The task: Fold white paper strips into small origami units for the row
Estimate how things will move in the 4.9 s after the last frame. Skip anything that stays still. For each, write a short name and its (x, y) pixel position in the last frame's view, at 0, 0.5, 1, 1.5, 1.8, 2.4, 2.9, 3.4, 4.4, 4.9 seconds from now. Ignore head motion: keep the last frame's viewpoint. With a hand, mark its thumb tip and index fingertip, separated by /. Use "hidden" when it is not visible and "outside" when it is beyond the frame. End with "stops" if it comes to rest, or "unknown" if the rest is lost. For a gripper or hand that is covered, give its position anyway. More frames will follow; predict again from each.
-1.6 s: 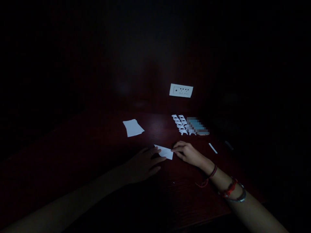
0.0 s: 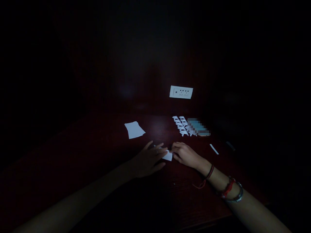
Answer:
folded white paper: (168, 156) (164, 153) (167, 155) (167, 155) (165, 154) (164, 154) (164, 155) (163, 155) (161, 150) (166, 156)
left hand: (164, 164)/(170, 152) (157, 151)/(157, 147) (161, 155)/(167, 150) (164, 152)/(168, 151) (162, 152)/(168, 151) (152, 150)/(162, 149) (142, 149)/(155, 150) (156, 150)/(159, 145) (153, 145)/(155, 147) (158, 144)/(158, 146)
right hand: (173, 154)/(172, 154) (173, 154)/(171, 154) (173, 154)/(170, 153) (172, 153)/(170, 153) (172, 152)/(169, 152) (172, 153)/(169, 153) (173, 154)/(170, 154) (169, 153)/(168, 150) (169, 150)/(167, 150) (166, 154)/(164, 151)

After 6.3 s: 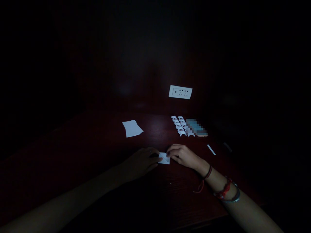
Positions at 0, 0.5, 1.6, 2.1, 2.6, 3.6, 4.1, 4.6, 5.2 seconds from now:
folded white paper: (164, 159) (164, 158) (164, 159) (163, 159) (161, 157) (162, 156) (162, 157) (156, 151) (162, 153)
left hand: (157, 164)/(162, 161) (156, 164)/(163, 160) (157, 163)/(164, 158) (157, 163)/(163, 158) (154, 161)/(161, 157) (158, 155)/(160, 155) (158, 151)/(162, 152) (151, 147)/(152, 152) (158, 149)/(161, 149)
right hand: (171, 156)/(167, 159) (171, 158)/(166, 159) (170, 155)/(162, 155) (169, 156)/(164, 155) (174, 155)/(169, 155) (166, 155)/(164, 152) (164, 152)/(163, 153) (177, 145)/(176, 146) (167, 150)/(164, 151)

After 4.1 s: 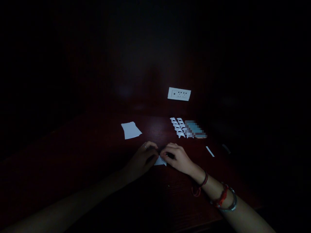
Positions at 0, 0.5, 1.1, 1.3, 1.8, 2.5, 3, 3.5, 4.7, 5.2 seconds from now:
folded white paper: (160, 161) (154, 155) (160, 158) (160, 158) (151, 150) (159, 155) (159, 152) (161, 154) stops
left hand: (156, 156)/(161, 156) (150, 152)/(151, 157) (156, 154)/(159, 153) (157, 152)/(159, 155) (147, 145)/(148, 149) (156, 155)/(159, 146) (155, 150)/(159, 146) (156, 151)/(158, 145) (154, 160)/(159, 144) (154, 162)/(161, 144)
right hand: (163, 156)/(161, 158) (175, 148)/(175, 150) (165, 154)/(163, 155) (163, 154)/(162, 156) (172, 151)/(171, 153) (164, 156)/(160, 150) (164, 156)/(161, 148) (164, 155)/(161, 155) (168, 152)/(167, 153) (168, 153)/(168, 148)

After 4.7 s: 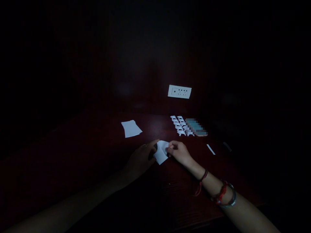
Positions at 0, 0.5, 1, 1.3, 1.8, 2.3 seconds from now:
left hand: (154, 157)/(159, 141) (154, 159)/(160, 141) (155, 159)/(162, 142) (156, 160)/(163, 142) (156, 163)/(166, 158) (157, 162)/(165, 157)
right hand: (167, 149)/(167, 150) (167, 150)/(167, 145) (168, 150)/(166, 142) (167, 151)/(165, 141) stops

